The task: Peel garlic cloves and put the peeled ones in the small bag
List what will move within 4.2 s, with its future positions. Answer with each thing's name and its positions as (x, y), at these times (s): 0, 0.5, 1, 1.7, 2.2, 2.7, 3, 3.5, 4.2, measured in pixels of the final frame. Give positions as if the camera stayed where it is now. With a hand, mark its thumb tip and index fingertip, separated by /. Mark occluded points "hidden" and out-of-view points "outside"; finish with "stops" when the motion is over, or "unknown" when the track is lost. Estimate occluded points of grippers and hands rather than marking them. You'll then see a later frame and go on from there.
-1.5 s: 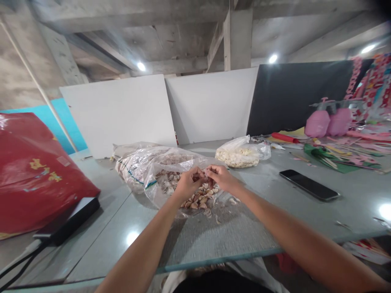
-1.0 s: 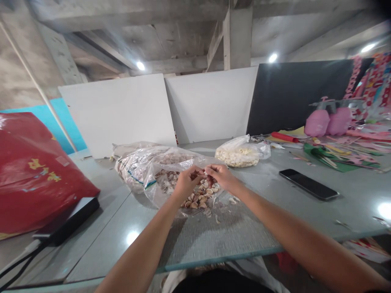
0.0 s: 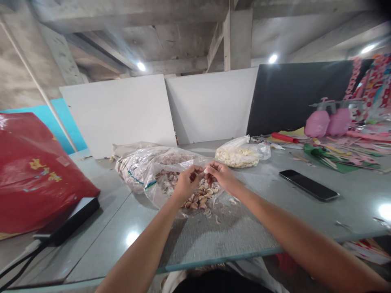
left hand: (203, 174)/(203, 172) (202, 173)/(203, 176) (202, 173)/(204, 175) (201, 175)/(203, 177) (200, 175)/(201, 177) (197, 171)/(196, 177) (200, 169)/(203, 171) stops
right hand: (208, 167)/(207, 171) (206, 170)/(206, 172) (206, 170)/(205, 172) (206, 170)/(206, 170) (205, 172)/(204, 173) (205, 174)/(207, 171) (205, 175)/(206, 173) (206, 172)/(203, 166) (207, 169)/(202, 166)

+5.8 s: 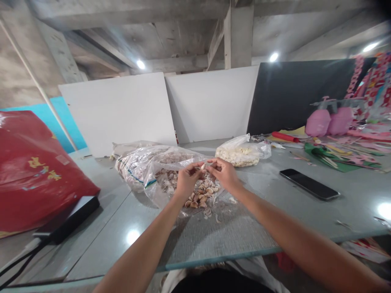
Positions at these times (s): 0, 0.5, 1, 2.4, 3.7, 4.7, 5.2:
right hand: (208, 167)/(206, 166) (207, 167)/(204, 167) (207, 167)/(203, 168) (209, 168)/(206, 170) (206, 172)/(208, 174) (207, 171)/(204, 169) (207, 171)/(208, 173)

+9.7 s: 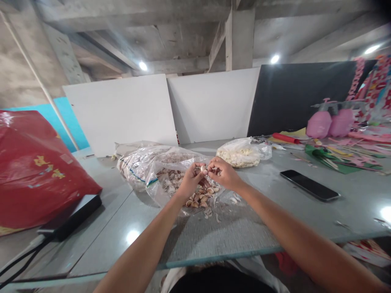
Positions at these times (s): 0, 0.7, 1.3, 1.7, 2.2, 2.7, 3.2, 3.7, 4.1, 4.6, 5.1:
right hand: (209, 173)/(210, 174) (210, 168)/(206, 165) (211, 170)/(209, 173) (212, 170)/(211, 172) (208, 170)/(204, 170) (209, 169)/(208, 170) (209, 168)/(207, 170) (210, 172)/(212, 179) (211, 173)/(211, 176) (211, 174)/(210, 174) (218, 165)/(216, 167)

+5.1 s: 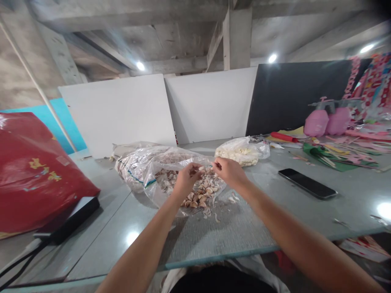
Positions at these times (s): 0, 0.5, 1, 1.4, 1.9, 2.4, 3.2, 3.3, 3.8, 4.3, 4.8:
right hand: (216, 165)/(214, 167) (209, 171)/(204, 172) (214, 165)/(209, 165) (213, 168)/(212, 170) (210, 167)/(205, 165) (208, 170)/(206, 173) (213, 169)/(209, 169) (215, 167)/(211, 167) (207, 169)/(204, 168) (213, 163)/(211, 166) (208, 170)/(207, 174)

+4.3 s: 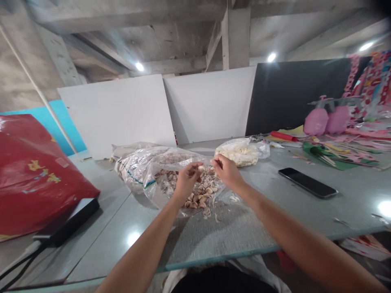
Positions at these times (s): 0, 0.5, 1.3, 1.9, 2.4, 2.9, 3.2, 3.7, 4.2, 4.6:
right hand: (212, 163)/(211, 166) (207, 170)/(206, 175) (208, 169)/(206, 171) (208, 167)/(207, 170) (208, 166)/(207, 170) (206, 170)/(203, 173) (208, 171)/(205, 173) (213, 165)/(211, 167) (205, 170)/(201, 168) (207, 169)/(203, 171)

